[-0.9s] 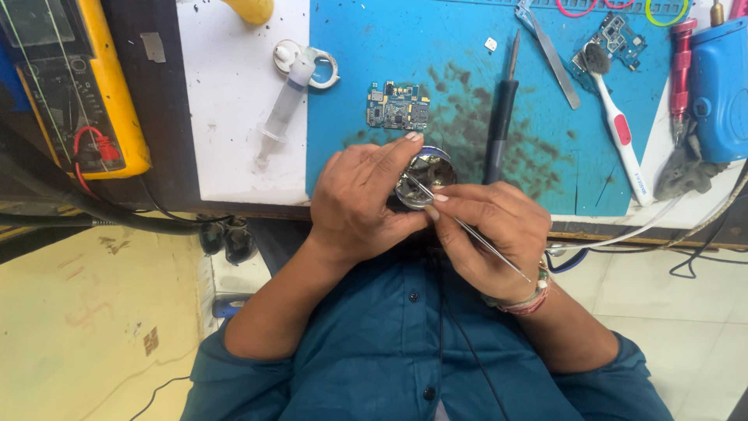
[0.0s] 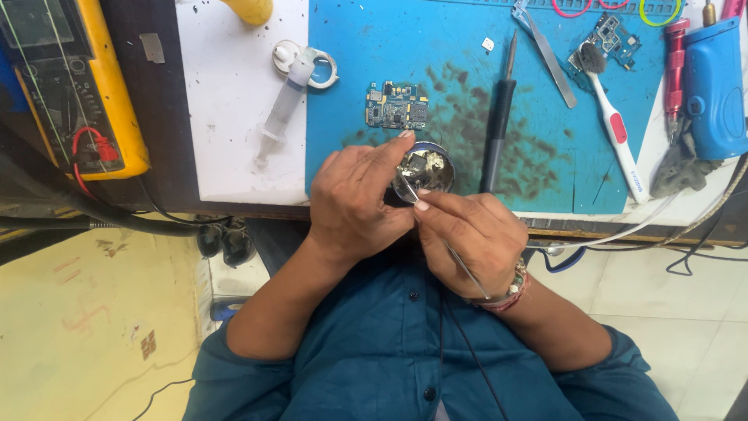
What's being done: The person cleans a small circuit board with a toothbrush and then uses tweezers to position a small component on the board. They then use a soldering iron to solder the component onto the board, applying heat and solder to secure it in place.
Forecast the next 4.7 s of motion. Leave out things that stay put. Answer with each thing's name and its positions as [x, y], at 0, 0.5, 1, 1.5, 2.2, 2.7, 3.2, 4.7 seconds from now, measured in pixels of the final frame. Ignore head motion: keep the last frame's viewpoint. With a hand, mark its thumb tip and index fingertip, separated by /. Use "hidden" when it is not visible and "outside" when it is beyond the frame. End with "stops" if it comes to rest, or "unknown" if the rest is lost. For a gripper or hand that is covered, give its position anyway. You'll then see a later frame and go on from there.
metal tweezers: [448, 242] [457, 237] [452, 236] [464, 231] [523, 203] [513, 233] [493, 261] [532, 208]
small round metal tin: [422, 174] [421, 175] [422, 175] [420, 177] [415, 172] [317, 130] [306, 124] [306, 124]
clear plastic syringe: [284, 108] [284, 108] [284, 108] [284, 108] [284, 108] [256, 85] [235, 80] [235, 80]
tiny silver component: hidden hidden hidden hidden [433, 167] [448, 161] [434, 194] [450, 186]
left hand: [419, 193]/[409, 132] [412, 197]/[407, 134] [415, 194]/[409, 135] [434, 205]/[408, 137] [449, 199]/[412, 134] [348, 149]/[294, 103] [416, 211]/[424, 179] [425, 184]/[429, 170]
right hand: [424, 214]/[422, 201] [427, 217]/[434, 204] [425, 210]/[429, 201] [434, 209]/[445, 204] [497, 193]/[499, 184] [475, 212]/[498, 213] [456, 233]/[470, 245] [520, 210]/[519, 197]

